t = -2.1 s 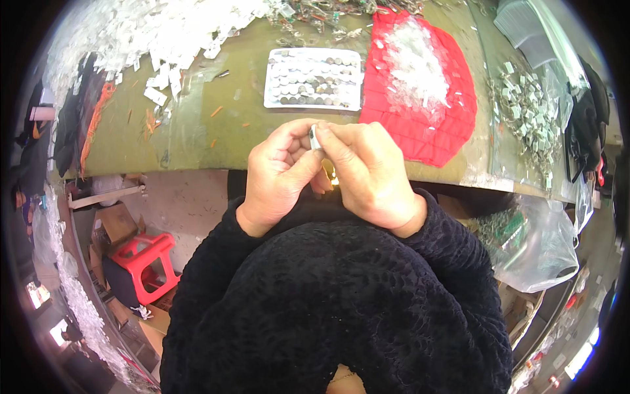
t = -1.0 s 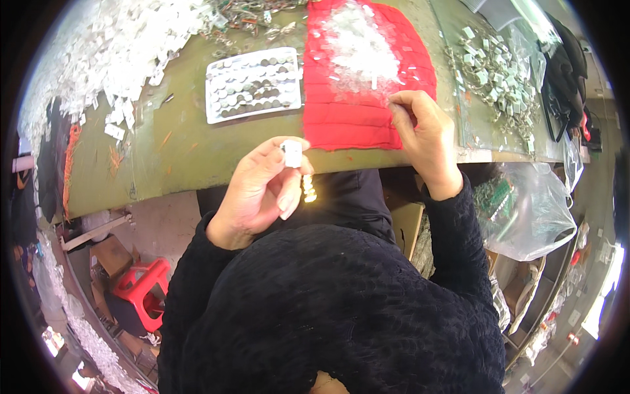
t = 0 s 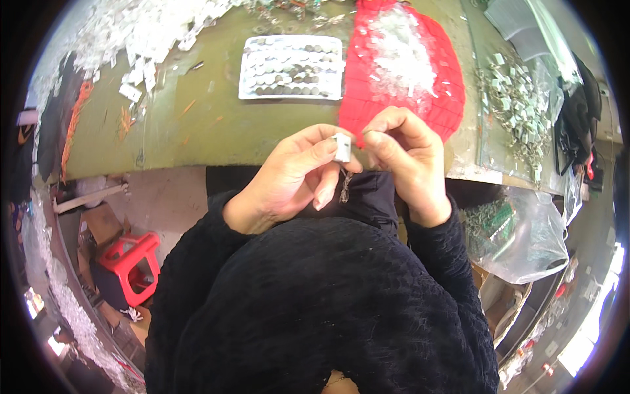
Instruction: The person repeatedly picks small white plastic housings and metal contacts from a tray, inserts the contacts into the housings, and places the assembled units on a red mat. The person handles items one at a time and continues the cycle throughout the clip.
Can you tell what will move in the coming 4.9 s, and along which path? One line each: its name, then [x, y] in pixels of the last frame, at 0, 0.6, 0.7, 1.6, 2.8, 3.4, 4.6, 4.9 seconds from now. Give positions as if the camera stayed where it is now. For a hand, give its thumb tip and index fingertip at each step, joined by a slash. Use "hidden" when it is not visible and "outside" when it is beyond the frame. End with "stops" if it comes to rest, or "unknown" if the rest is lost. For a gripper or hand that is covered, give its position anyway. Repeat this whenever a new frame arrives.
white battery housing with LED string: [342, 148] [331, 147] [334, 149] [337, 162] [328, 142] hidden hidden hidden
left hand: [328, 136]/[348, 138] [316, 133]/[339, 137] [319, 136]/[340, 141] [338, 164]/[337, 164] [326, 134]/[332, 141] [326, 144]/[332, 140] [315, 110]/[320, 109] [316, 122]/[323, 123]
right hand: [370, 135]/[370, 134] [346, 147]/[351, 147] [355, 151]/[356, 151] [358, 179]/[363, 176] [342, 156]/[350, 144] [378, 21]/[375, 10] [358, 99]/[345, 59] [327, 137]/[309, 114]

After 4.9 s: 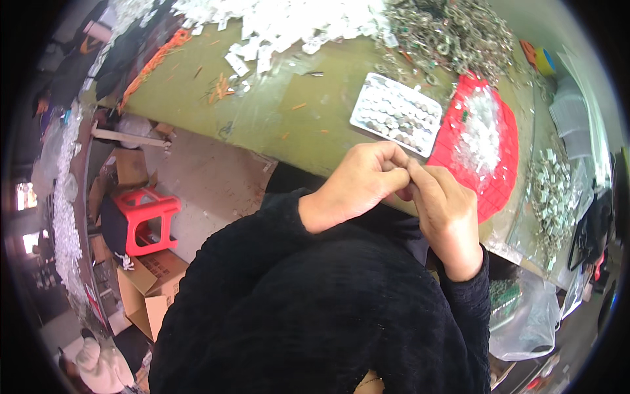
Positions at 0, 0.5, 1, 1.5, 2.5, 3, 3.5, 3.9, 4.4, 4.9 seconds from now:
coiled LED wire with metal contact: [409, 165] [399, 169] [379, 166] [383, 150] [379, 163] [376, 170] [391, 176] [371, 179] [381, 200] [380, 192]
white hinged plastic housing: hidden hidden hidden hidden [386, 163] [365, 151] [366, 158] [357, 153] [357, 157] [360, 152]
left hand: [411, 170]/[413, 172] [274, 67]/[275, 66] [235, 57]/[230, 55] [379, 165]/[381, 156] [391, 187]/[386, 162] [381, 178]/[381, 153] [379, 171]/[383, 154] [358, 161]/[375, 149] [355, 163]/[372, 159] [358, 159]/[374, 152]
right hand: [415, 186]/[411, 164] [401, 183]/[409, 163] [388, 172]/[391, 167] [395, 153]/[393, 147] [407, 171]/[397, 161] [385, 191]/[382, 175] [391, 183]/[400, 178] [372, 188]/[372, 181] [418, 152]/[422, 147] [418, 141]/[422, 138]

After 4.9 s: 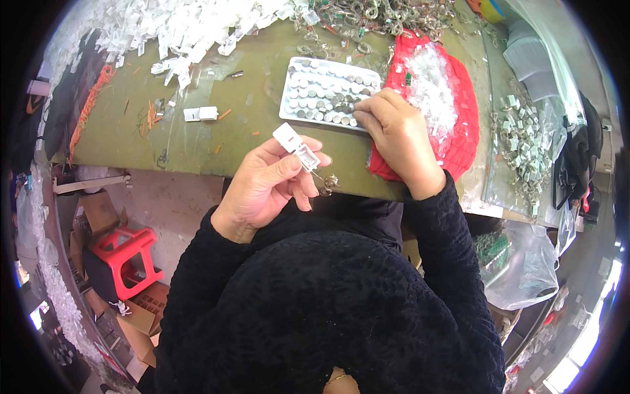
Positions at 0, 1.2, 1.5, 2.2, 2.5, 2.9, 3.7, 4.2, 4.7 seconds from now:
coiled LED wire with metal contact: [328, 183] [327, 184] [323, 197] [323, 186] [324, 183] [324, 179] [338, 201] [337, 192] [339, 194]
white hinged plastic housing: [296, 147] [300, 151] [304, 150] [302, 146] [299, 142] [308, 139] [325, 164] [320, 156] [323, 159]
left hand: [294, 155]/[313, 142] [300, 159]/[317, 145] [300, 159]/[318, 146] [300, 154]/[315, 140] [299, 152]/[312, 135] [299, 152]/[311, 143] [316, 172]/[331, 165] [307, 166]/[323, 160] [311, 171]/[328, 163]
right hand: [360, 117]/[363, 113] [363, 118]/[371, 111] [370, 111]/[371, 105] [363, 104]/[362, 97] [365, 100]/[365, 93] [329, 163]/[328, 150] [337, 177]/[338, 170] [333, 177]/[338, 164] [337, 180]/[342, 169]

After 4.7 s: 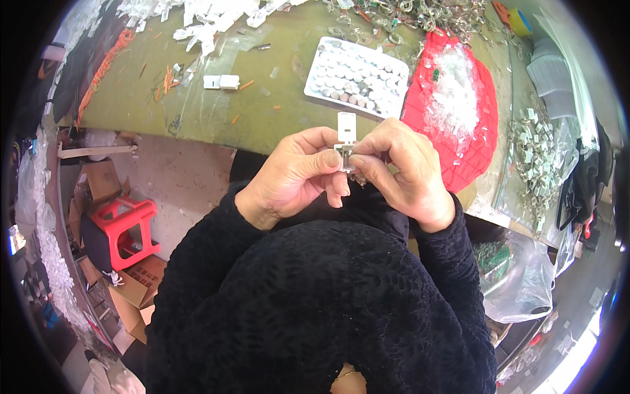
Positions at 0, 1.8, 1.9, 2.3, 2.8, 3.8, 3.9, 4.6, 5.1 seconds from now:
coiled LED wire with metal contact: [358, 178] [352, 177] [351, 177] [351, 177] [350, 179] hidden hidden [350, 195] hidden
white hinged plastic housing: [346, 140] [338, 144] [337, 143] [344, 140] [344, 145] [350, 164] [350, 165] [342, 173] [360, 160]
silver button battery: hidden hidden hidden [359, 142] [343, 161] [346, 179] [346, 180] hidden hidden
left hand: [333, 151]/[350, 145] [332, 155]/[347, 145] [331, 154]/[346, 144] [329, 144]/[345, 141] [332, 148]/[345, 150] [335, 175]/[346, 167] [335, 178]/[347, 169] [337, 163]/[347, 163] [355, 172]/[366, 146]
right hand: [358, 163]/[366, 152] [400, 108]/[400, 101] [397, 109]/[397, 103] [372, 149]/[374, 142] [362, 173]/[356, 156] [349, 179]/[355, 160] [348, 180]/[353, 158] [357, 189]/[360, 169] [374, 192]/[377, 164]

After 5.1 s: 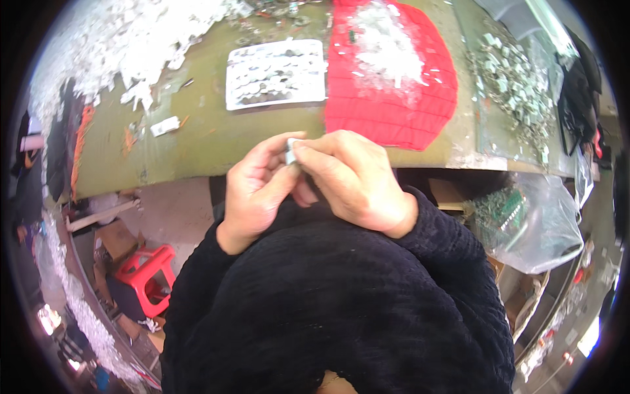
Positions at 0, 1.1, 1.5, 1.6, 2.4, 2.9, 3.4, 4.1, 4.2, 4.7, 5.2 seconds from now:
white hinged plastic housing: [291, 152] [311, 157] [308, 161] [310, 161] [317, 168] [322, 163] hidden hidden hidden hidden hidden
coiled LED wire with metal contact: hidden hidden hidden hidden hidden hidden hidden hidden [263, 113] [301, 141] [266, 153]
left hand: [294, 164]/[300, 136] [297, 156]/[320, 140] [295, 156]/[316, 153] [299, 160]/[318, 157] [316, 165]/[327, 163] [324, 158]/[331, 148] [334, 141]/[342, 134] [274, 125]/[282, 118] [274, 133]/[287, 130] [265, 130]/[267, 105] [255, 155]/[258, 142]
right hand: [317, 178]/[299, 150] [389, 128]/[384, 122] [332, 169]/[323, 153] [331, 175]/[321, 157] [340, 177]/[346, 174] [343, 173]/[342, 160] [432, 28]/[436, 3] [287, 120]/[281, 93] [278, 129]/[271, 90] [293, 140]/[302, 115] [276, 169]/[275, 154]

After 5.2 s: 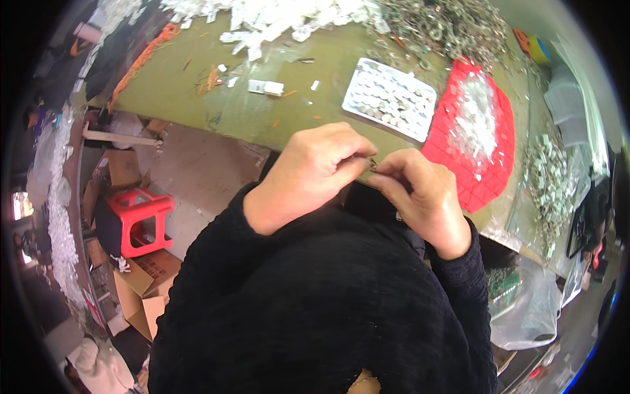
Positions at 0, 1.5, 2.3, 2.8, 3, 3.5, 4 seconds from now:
white hinged plastic housing: [266, 88] [266, 88] [342, 182] [357, 167] [359, 168] [341, 161] [344, 165]
coiled LED wire with metal contact: [374, 165] [366, 166] [359, 157] [364, 142] [363, 145] [361, 153] [369, 168]
left hand: [359, 161]/[371, 152] [316, 117]/[317, 105] [355, 143]/[360, 150] [355, 169]/[353, 157] [363, 171]/[353, 159] [355, 164]/[359, 147] [358, 172]/[366, 159]
right hand: [377, 182]/[385, 170] [381, 168]/[383, 164] [367, 162]/[363, 158] [377, 149]/[374, 147] [378, 151]/[376, 150] [371, 157]/[368, 156] [376, 165]/[372, 167]

